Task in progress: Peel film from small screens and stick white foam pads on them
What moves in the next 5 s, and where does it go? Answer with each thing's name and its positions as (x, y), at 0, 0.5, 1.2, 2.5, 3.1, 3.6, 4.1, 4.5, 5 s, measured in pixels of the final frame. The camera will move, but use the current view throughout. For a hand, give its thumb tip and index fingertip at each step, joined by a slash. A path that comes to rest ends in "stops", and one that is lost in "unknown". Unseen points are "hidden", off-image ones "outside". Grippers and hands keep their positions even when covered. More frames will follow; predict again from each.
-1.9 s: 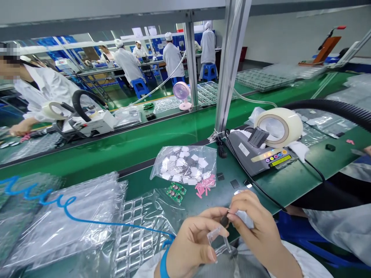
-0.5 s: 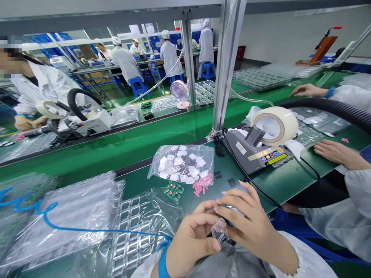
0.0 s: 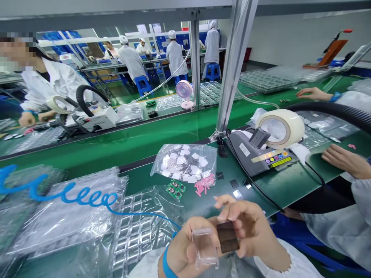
clear plastic screen frame: (205, 247) (223, 267) (225, 259) (211, 227) (215, 229) (214, 241) (204, 228) (213, 230) (212, 231)
small dark screen: (227, 236) (231, 234) (232, 230) (232, 218) (216, 228) (214, 241) (204, 228) (213, 231) (212, 231)
pink connector strip: hidden hidden hidden hidden hidden hidden (206, 187) (212, 221) (212, 220)
left hand: (196, 258)/(221, 247) outside/(234, 261) outside/(237, 252) (205, 235)/(220, 225) (217, 239)/(222, 219) (210, 251)/(221, 236) (199, 230)/(215, 226) (211, 231)/(221, 226) (212, 232)/(220, 238)
right hand: (241, 267)/(231, 220) (241, 224)/(242, 234) (241, 223)/(240, 234) (238, 229)/(236, 211) (222, 241)/(214, 218) (215, 193)/(214, 192) (210, 190)/(210, 195) (221, 217)/(223, 229) (221, 217)/(223, 227)

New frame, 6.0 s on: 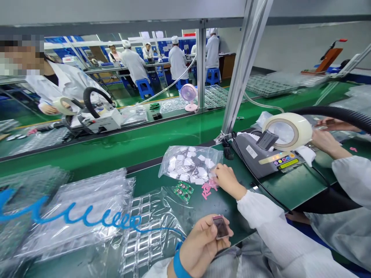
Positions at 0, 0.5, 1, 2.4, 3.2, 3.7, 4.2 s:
clear plastic screen frame: (220, 227) (224, 223) (238, 242) (240, 240) hidden hidden (235, 229)
small dark screen: (220, 227) (224, 223) (238, 242) (240, 241) hidden hidden (236, 230)
pink connector strip: (217, 218) (220, 214) (237, 231) (236, 228) hidden hidden (232, 220)
white foam pad: (213, 173) (248, 209) (250, 221) (257, 223) hidden hidden hidden
left hand: (217, 227)/(227, 225) (218, 223)/(229, 217) (235, 242)/(249, 242) (238, 246)/(249, 238) unknown
right hand: (210, 176)/(212, 172) (233, 213)/(226, 210) (245, 237)/(236, 233) (242, 217)/(238, 221) unknown

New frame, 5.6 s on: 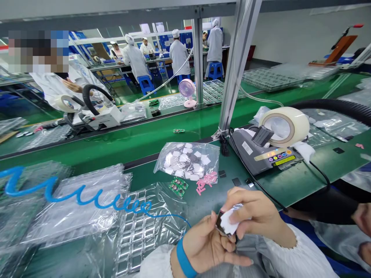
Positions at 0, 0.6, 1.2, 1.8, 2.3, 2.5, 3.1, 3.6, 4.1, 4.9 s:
clear plastic screen frame: (224, 225) (222, 230) (219, 236) (233, 247) (241, 222) (238, 211) (237, 213) (231, 213) (164, 201) (148, 195)
small dark screen: (222, 224) hidden hidden hidden hidden (238, 211) (237, 213) (231, 213) (164, 201) (148, 195)
white foam pad: (230, 220) (225, 250) (224, 240) (233, 247) (239, 217) (239, 218) (238, 219) (231, 218) (164, 201) (148, 195)
left hand: (212, 210)/(232, 227) (214, 225)/(234, 242) (214, 231)/(230, 242) (222, 233)/(249, 238) (243, 231)/(240, 225) (243, 219)/(237, 212) (234, 213)/(232, 215) (228, 213)/(225, 219) (163, 204)/(164, 205) (145, 197)/(147, 196)
right hand: (239, 238)/(231, 223) (238, 262)/(228, 255) (227, 269)/(223, 249) (247, 250)/(227, 228) (243, 219)/(240, 212) (283, 177)/(271, 177) (257, 219)/(258, 227) (237, 209)/(241, 216) (193, 190)/(191, 191) (183, 198)/(186, 192)

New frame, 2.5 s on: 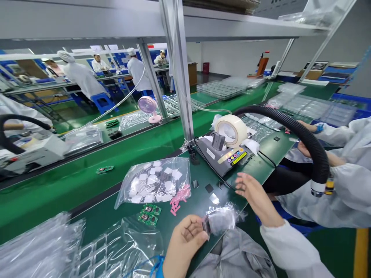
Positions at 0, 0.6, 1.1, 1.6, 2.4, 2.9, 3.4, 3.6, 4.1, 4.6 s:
clear plastic screen frame: (206, 226) (203, 230) (198, 233) (120, 250) (99, 250) (102, 249) (133, 235) (139, 235) (158, 248) hidden
small dark screen: (206, 226) (203, 230) (197, 232) (120, 250) (99, 250) (102, 249) (133, 235) (139, 235) hidden hidden
white foam pad: (208, 233) (204, 237) (198, 238) (120, 250) (99, 250) (102, 249) (133, 235) (140, 235) (156, 249) hidden
green circuit board: (148, 219) (148, 219) (148, 219) (148, 219) (150, 226) (148, 225) (183, 254) (190, 249) (186, 233) outside
left hand: (211, 233)/(207, 227) (199, 231)/(200, 234) (192, 235)/(192, 242) (116, 257)/(120, 256) (91, 255)/(98, 252) (95, 255)/(102, 250) (127, 239)/(131, 235) (136, 243)/(140, 237) (160, 257)/(150, 226) (182, 275)/(150, 214)
right hand: (240, 176)/(233, 178) (217, 231)/(221, 238) (203, 226)/(209, 230) (163, 217)/(162, 219) (157, 229)/(160, 221) (162, 226)/(160, 224) (197, 254)/(186, 245) (202, 248)/(196, 237) (202, 233)/(199, 229) (192, 261)/(173, 265)

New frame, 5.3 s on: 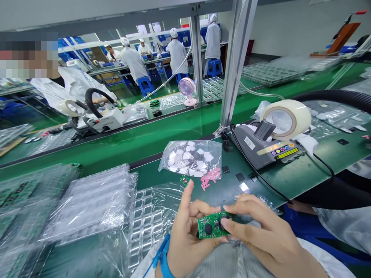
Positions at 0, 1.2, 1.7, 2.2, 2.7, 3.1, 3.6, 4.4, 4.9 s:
green circuit board: hidden (204, 204) (151, 164) (129, 147) stops
left hand: (224, 236)/(189, 182) (218, 206)/(212, 184) (155, 134)/(152, 135) (143, 133)/(141, 133) (162, 218)/(161, 221) (151, 213)/(150, 224) (150, 208)/(148, 217) (151, 219)/(143, 202) (211, 189)/(206, 182)
right hand: (241, 225)/(224, 223) (219, 202)/(208, 195) (184, 188)/(181, 184) (206, 216)/(203, 221) (194, 236)/(183, 237) (192, 234)/(184, 234) (194, 222)/(187, 221) (170, 207)/(169, 212) (230, 181)/(226, 174)

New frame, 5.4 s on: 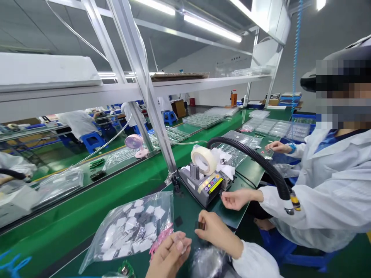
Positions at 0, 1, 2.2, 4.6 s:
small dark screen: (201, 225) (301, 224) (223, 258) outside
right hand: (196, 232)/(199, 225) (298, 214)/(294, 221) (227, 248)/(218, 230) (192, 275)/outside

